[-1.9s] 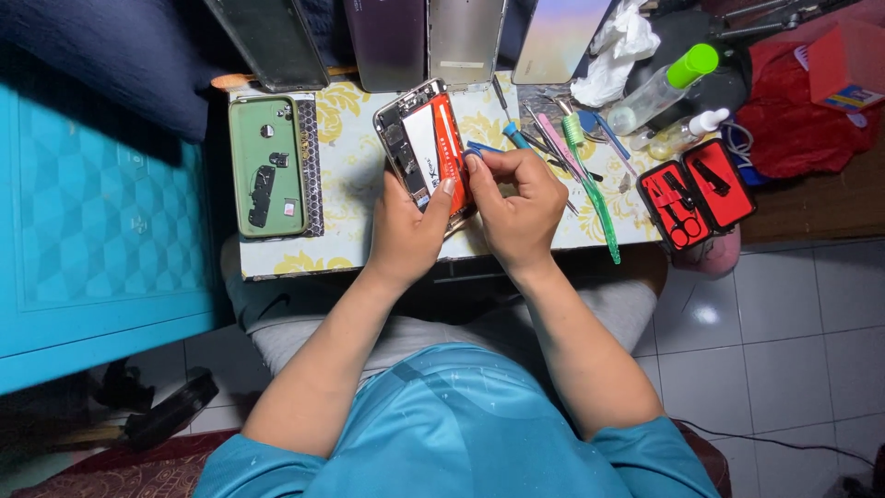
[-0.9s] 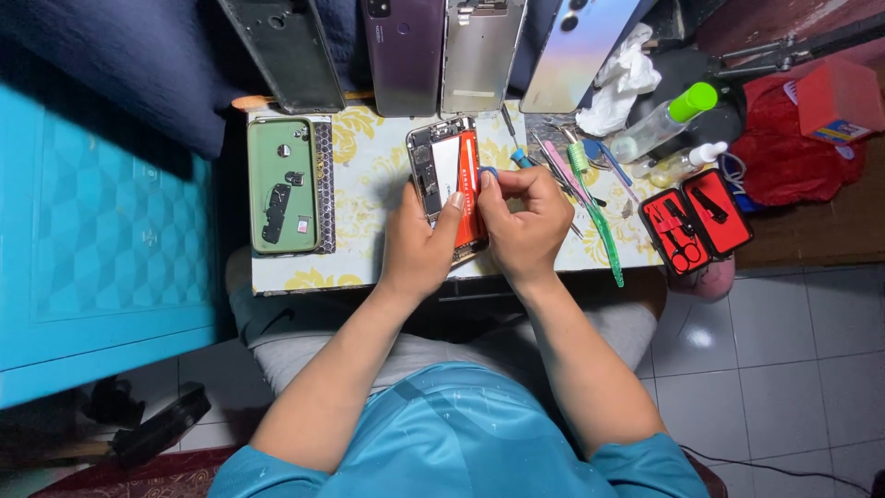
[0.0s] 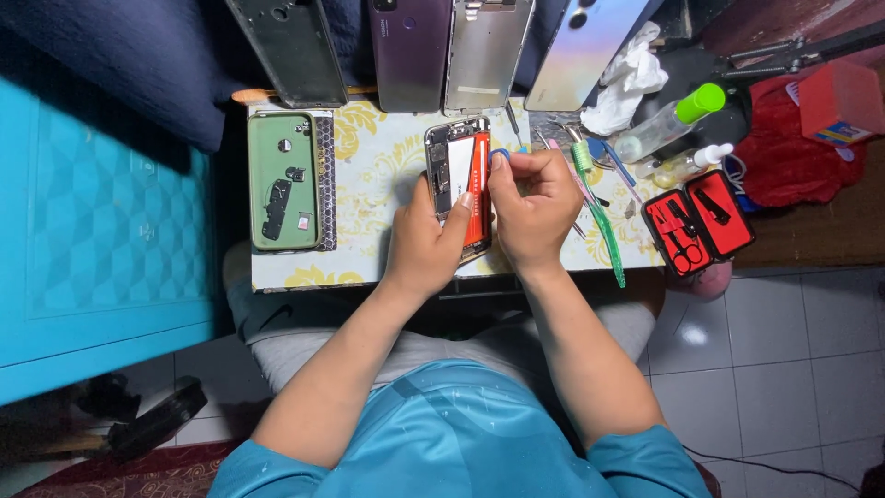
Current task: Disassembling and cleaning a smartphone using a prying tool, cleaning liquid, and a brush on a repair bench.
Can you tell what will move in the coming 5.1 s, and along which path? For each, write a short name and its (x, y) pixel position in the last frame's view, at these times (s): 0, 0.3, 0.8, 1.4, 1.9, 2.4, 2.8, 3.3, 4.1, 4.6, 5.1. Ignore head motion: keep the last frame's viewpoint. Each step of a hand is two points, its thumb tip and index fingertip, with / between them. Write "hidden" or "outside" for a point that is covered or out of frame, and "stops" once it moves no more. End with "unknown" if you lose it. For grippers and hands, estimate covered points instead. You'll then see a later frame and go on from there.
opened smartphone with red and white battery: (460, 190) (462, 191) (465, 193) (467, 197) (467, 197) (463, 193) (465, 197) (456, 191) (430, 157) stops
blue plastic prying pick: (499, 155) (501, 150) (505, 142) (509, 146) (508, 144) (502, 153) (503, 157) (492, 162) (483, 193) stops
left hand: (461, 190)/(456, 182) (464, 193)/(459, 184) (466, 193)/(462, 189) (470, 196)/(466, 191) (469, 197)/(465, 190) (466, 193)/(463, 184) (468, 194)/(464, 186) (466, 193)/(454, 179) (456, 166)/(440, 141) (457, 169)/(443, 145) (460, 171)/(447, 144)
right hand: (502, 152)/(512, 158) (505, 146)/(514, 152) (508, 141)/(518, 147) (512, 144)/(522, 151) (511, 142)/(521, 149) (506, 149)/(518, 158) (506, 155)/(517, 163) (493, 162)/(504, 169) (479, 195)/(493, 197) stops

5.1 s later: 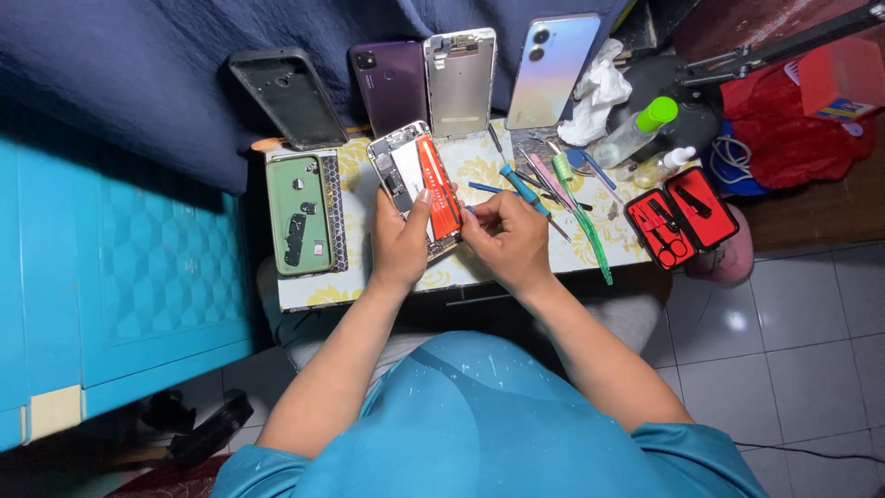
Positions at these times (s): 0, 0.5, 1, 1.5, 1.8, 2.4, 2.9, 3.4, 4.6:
opened smartphone with red and white battery: (418, 191) (422, 194) (428, 195) (429, 195) (428, 197) (434, 200) (436, 203) stops
blue plastic prying pick: (466, 210) (462, 195) (462, 176) (456, 153) (452, 145) (449, 134) (439, 148) (431, 147) (424, 149)
left hand: (443, 196)/(431, 173) (437, 200)/(425, 179) (436, 199)/(427, 186) (436, 198)/(427, 189) (438, 199)/(429, 190) (446, 201)/(438, 191) (442, 202)/(439, 193) stops
right hand: (461, 209)/(475, 215) (460, 198)/(473, 203) (459, 176)/(470, 182) (454, 158)/(465, 164) (453, 147)/(464, 152) (464, 124)/(458, 127) (447, 143)/(443, 143) (444, 141)/(439, 144) (432, 140)/(429, 141)

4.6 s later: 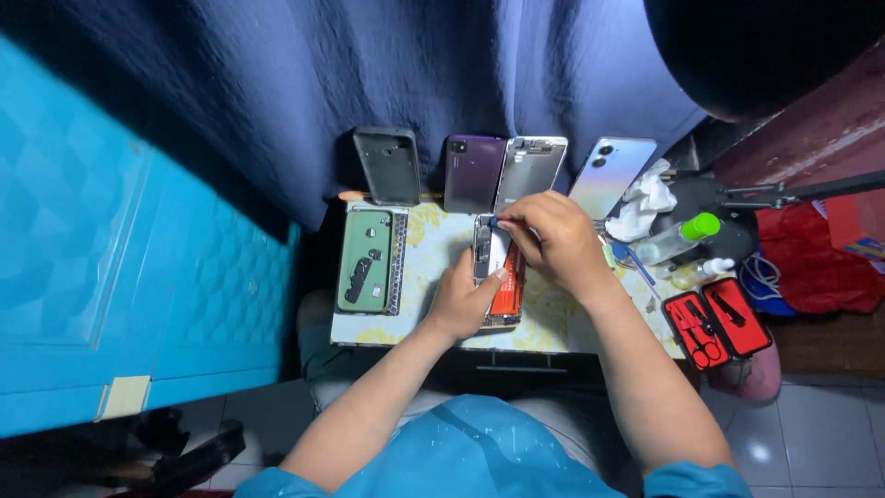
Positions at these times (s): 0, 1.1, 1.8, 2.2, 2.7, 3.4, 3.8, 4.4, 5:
opened smartphone with red and white battery: (498, 271) (498, 278) (503, 288) (504, 288) (505, 289) (503, 290) (495, 266) (464, 251) (464, 253)
blue plastic prying pick: (495, 223) hidden hidden hidden hidden hidden (523, 248) (523, 287) (493, 294)
left hand: (501, 274)/(495, 267) (502, 278)/(500, 261) (507, 291)/(509, 268) (507, 292)/(511, 269) (506, 292)/(510, 269) (503, 293)/(509, 272) (500, 274)/(497, 252) (484, 275)/(459, 235) (490, 273)/(464, 242)
right hand: (503, 217)/(501, 217) (516, 231)/(505, 230) (520, 253)/(524, 260) (520, 246)/(527, 255) (513, 252)/(524, 259) (507, 256)/(516, 261) (526, 249)/(526, 248) (524, 299)/(533, 291) (499, 297)/(496, 288)

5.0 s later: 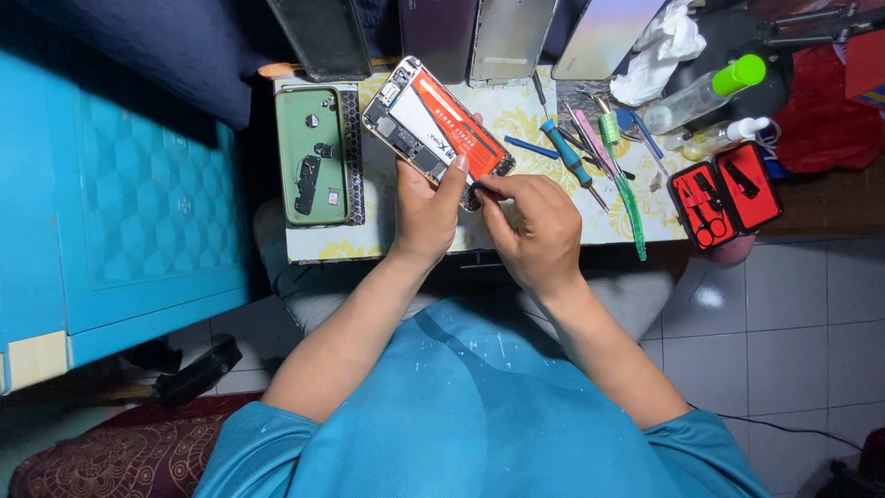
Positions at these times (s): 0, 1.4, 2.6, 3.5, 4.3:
left hand: (472, 159)/(436, 121) (435, 160)/(440, 134) (430, 155)/(448, 132) (428, 149)/(442, 129) (426, 164)/(431, 143)
right hand: (484, 190)/(481, 179) (466, 175)/(462, 174) (444, 160)/(444, 157) (443, 163)/(443, 160) (459, 184)/(454, 186)

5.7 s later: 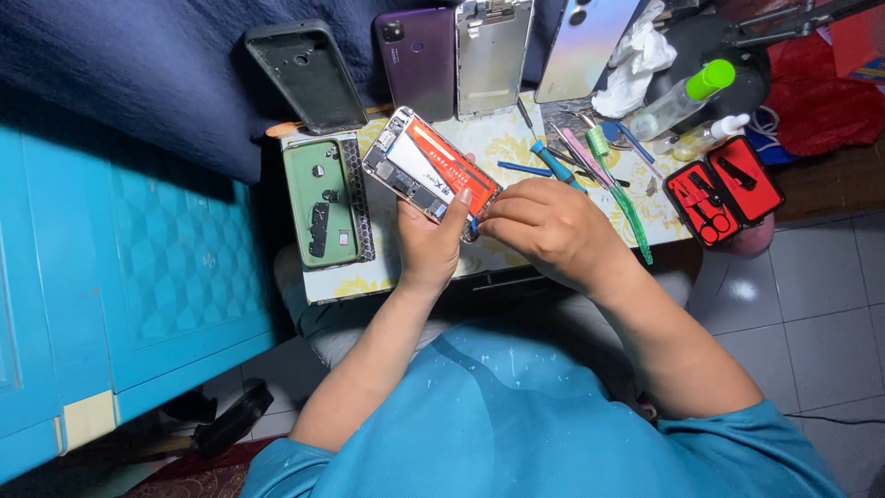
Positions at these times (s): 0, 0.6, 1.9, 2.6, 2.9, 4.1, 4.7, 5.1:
blue plastic prying pick: (473, 224) hidden (516, 188) hidden hidden hidden hidden hidden
left hand: (479, 191)/(436, 161) (486, 190)/(446, 159) (492, 197)/(439, 158) (489, 190)/(448, 160) (490, 190)/(450, 166) (486, 195)/(453, 168) stops
right hand: (482, 227)/(493, 224) (492, 212)/(500, 211) (527, 194)/(527, 184) (498, 196)/(493, 194) (495, 193)/(492, 185) (477, 164)/(474, 157) (473, 141)/(470, 123) (466, 132)/(460, 112)

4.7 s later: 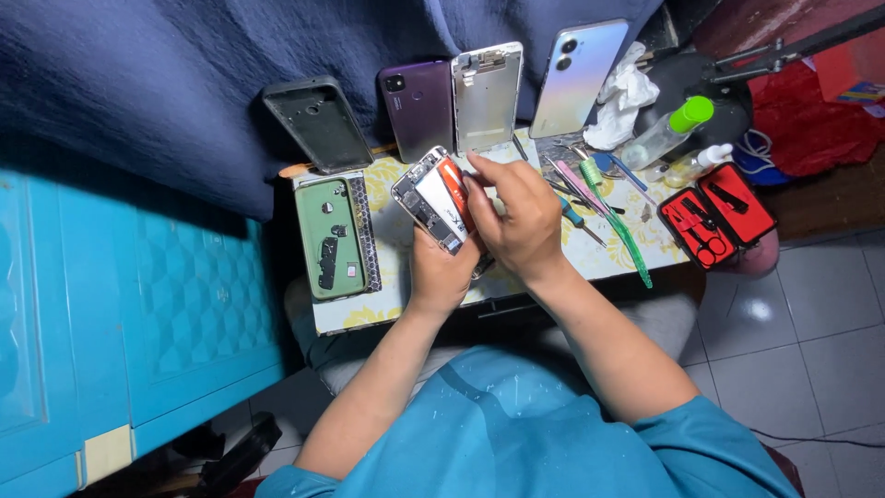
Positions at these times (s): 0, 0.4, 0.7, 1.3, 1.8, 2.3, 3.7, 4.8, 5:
opened smartphone with red and white battery: (444, 206) (445, 210) (452, 208) (473, 223) (480, 225) (483, 229) (483, 231) (486, 236) (481, 228)
blue plastic prying pick: hidden hidden hidden hidden hidden (462, 175) (467, 176) (478, 180) (508, 158)
left hand: (490, 227)/(460, 202) (491, 225)/(462, 201) (496, 227)/(468, 204) (502, 246)/(475, 221) (494, 234)/(485, 214) (493, 236)/(487, 217) (497, 238)/(487, 223) (501, 243)/(490, 230) (494, 238)/(481, 225)
right hand: (474, 176)/(470, 160) (466, 168)/(460, 150) (474, 160)/(467, 144) (485, 156)/(481, 162) (481, 164)/(477, 171) (473, 168)/(471, 173) (468, 169)/(468, 163) (481, 170)/(477, 168) (509, 150)/(509, 144)

